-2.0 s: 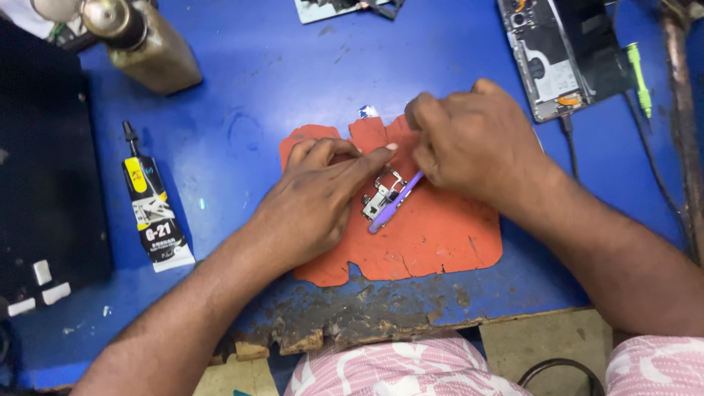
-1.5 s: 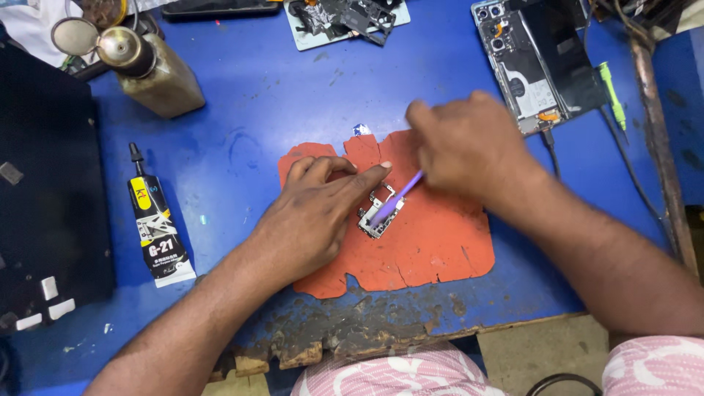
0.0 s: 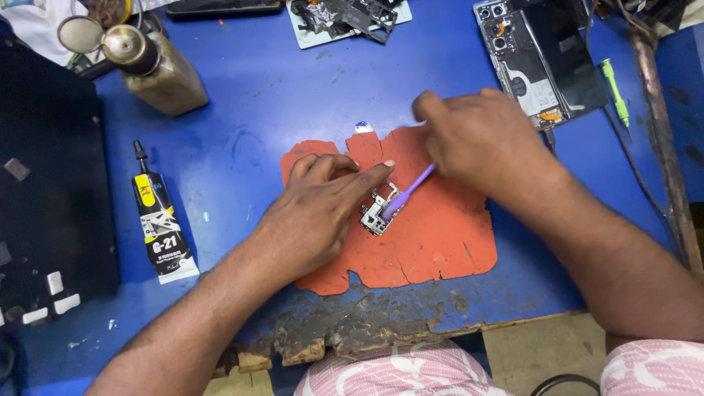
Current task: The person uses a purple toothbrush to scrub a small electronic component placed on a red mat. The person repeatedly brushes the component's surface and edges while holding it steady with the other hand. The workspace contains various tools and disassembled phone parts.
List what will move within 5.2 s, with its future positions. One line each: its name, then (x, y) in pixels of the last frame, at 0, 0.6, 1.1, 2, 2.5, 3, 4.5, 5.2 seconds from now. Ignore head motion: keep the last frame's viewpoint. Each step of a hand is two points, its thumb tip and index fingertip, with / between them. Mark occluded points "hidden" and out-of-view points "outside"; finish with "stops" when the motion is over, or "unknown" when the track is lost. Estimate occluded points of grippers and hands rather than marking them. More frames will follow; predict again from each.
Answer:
purple toothbrush: (417, 183) (415, 195) (421, 192) (414, 188) (407, 186) (408, 183) (400, 193) (398, 195)
right hand: (428, 134)/(424, 123) (429, 147)/(420, 133) (427, 145)/(419, 124) (425, 142)/(424, 124) (414, 143)/(408, 123) (413, 141)/(415, 127) (411, 147)/(414, 132) (411, 139)/(410, 127)

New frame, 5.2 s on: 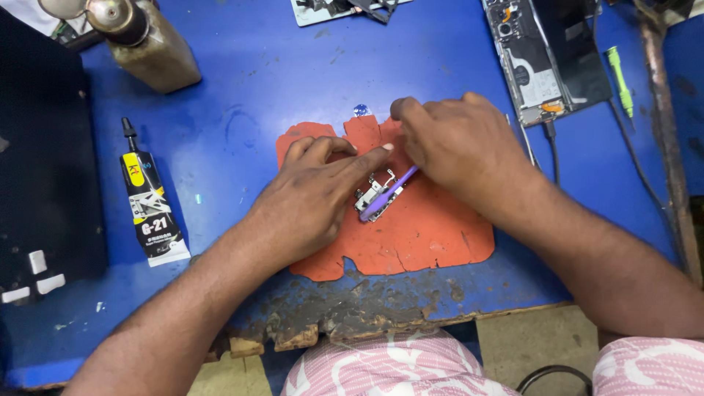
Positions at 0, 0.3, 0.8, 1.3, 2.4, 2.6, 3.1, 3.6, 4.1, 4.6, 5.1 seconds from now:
purple toothbrush: (400, 181) (397, 185) (418, 167) (401, 191) (412, 164) (394, 189) (416, 168) (406, 184) (411, 166) (401, 174) (405, 167)
right hand: (415, 123)/(415, 111) (404, 134)/(409, 119) (418, 122)/(417, 103) (411, 140)/(412, 121) (412, 121)/(410, 100) (408, 138)/(406, 115) (414, 118)/(414, 97) (423, 134)/(417, 115) (420, 116)/(418, 97) (405, 128)/(406, 103) (413, 118)/(410, 94)

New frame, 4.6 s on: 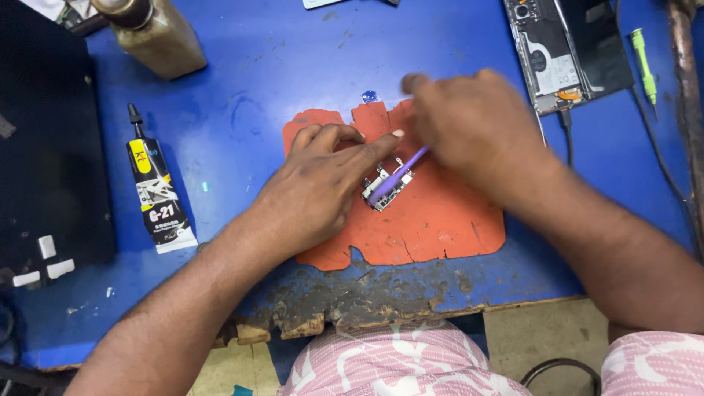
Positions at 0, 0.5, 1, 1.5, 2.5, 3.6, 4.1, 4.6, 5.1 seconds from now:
purple toothbrush: (409, 164) (414, 157) (413, 160) (409, 169) (403, 178) (422, 159) (405, 175) (423, 161) (464, 121)
left hand: (343, 181)/(393, 134) (342, 185)/(390, 138) (347, 181)/(390, 135) (342, 184)/(389, 138) (353, 189)/(392, 139) (351, 183)/(393, 140) (346, 184)/(390, 140) (345, 182)/(391, 137) (339, 160)/(366, 121)
right hand: (415, 116)/(416, 90) (423, 106)/(421, 81) (421, 112)/(416, 83) (417, 120)/(423, 98) (421, 128)/(425, 114) (424, 116)/(434, 100) (413, 122)/(426, 116) (423, 105)/(434, 86) (482, 103)/(495, 88)

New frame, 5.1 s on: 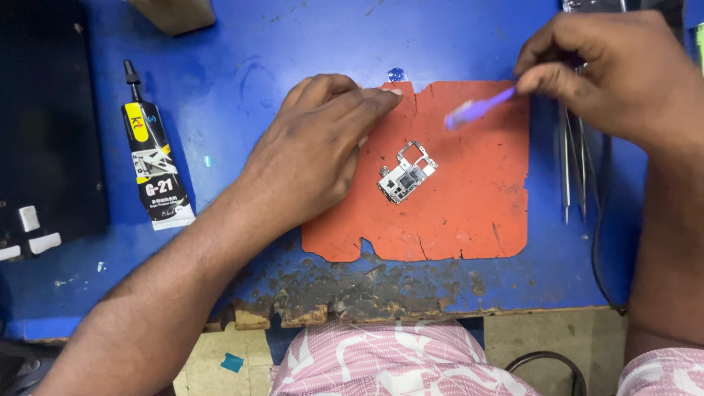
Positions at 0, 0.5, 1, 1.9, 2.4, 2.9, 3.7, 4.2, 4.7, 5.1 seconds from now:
purple toothbrush: (492, 102) (427, 171) (442, 144) (425, 156) (416, 165) (433, 149) (424, 163) (440, 156) (436, 160) (422, 173)
left hand: (353, 135)/(389, 93) (359, 148)/(385, 105) (369, 165)/(388, 103) (370, 170)/(390, 100) (368, 169)/(390, 102) (373, 168)/(393, 100) (374, 168)/(392, 103) (377, 168)/(396, 107) stops
right hand: (515, 84)/(531, 68) (449, 148)/(464, 124) (451, 125)/(486, 100) (442, 144)/(477, 123) (447, 146)/(474, 124) (448, 139)/(473, 115) (455, 141)/(480, 119) (459, 144)/(480, 119) (458, 139)/(483, 117) (461, 145)/(487, 119)

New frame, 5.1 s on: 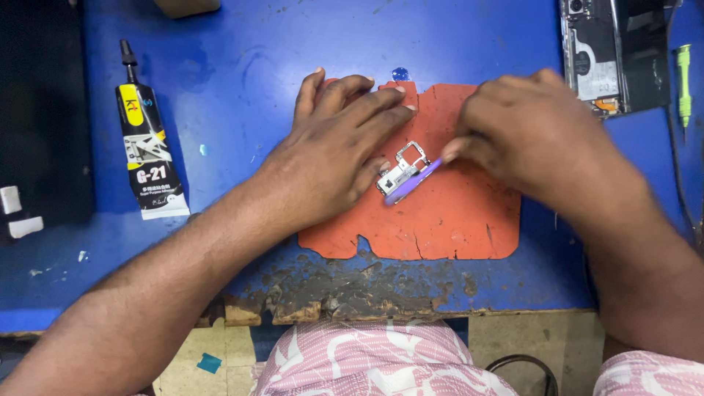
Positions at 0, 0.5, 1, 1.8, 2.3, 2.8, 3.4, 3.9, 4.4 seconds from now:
purple toothbrush: (425, 174) (443, 148) (430, 155) (417, 166) (434, 148) (417, 174) (419, 174) (446, 151) (428, 173)
right hand: (464, 148)/(489, 125) (458, 139)/(485, 116) (461, 138)/(481, 121) (445, 149)/(469, 126) (454, 138)/(480, 116) (453, 157)/(477, 134) (447, 151)/(472, 126) (467, 138)/(488, 114) (460, 151)/(482, 126)

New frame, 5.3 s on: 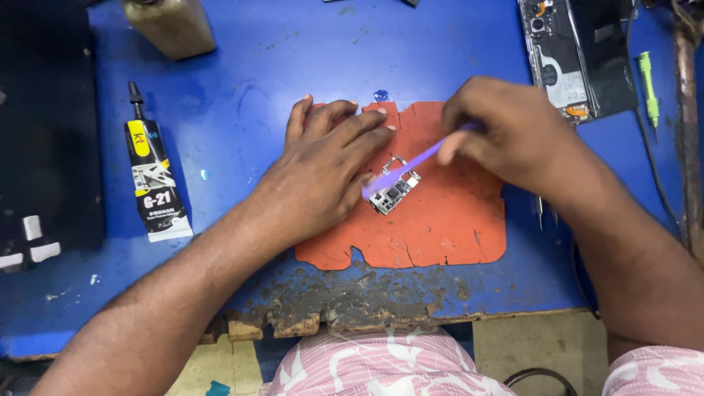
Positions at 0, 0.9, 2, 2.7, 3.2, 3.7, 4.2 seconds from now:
purple toothbrush: (420, 158) hidden outside outside outside (323, 77) (413, 195)
right hand: (439, 157)/(457, 126) (434, 128)/(446, 112) (432, 126)/(439, 116) (430, 129)/(438, 119) (433, 127)/(440, 117) (436, 132)/(440, 119) (429, 192)/(427, 170)

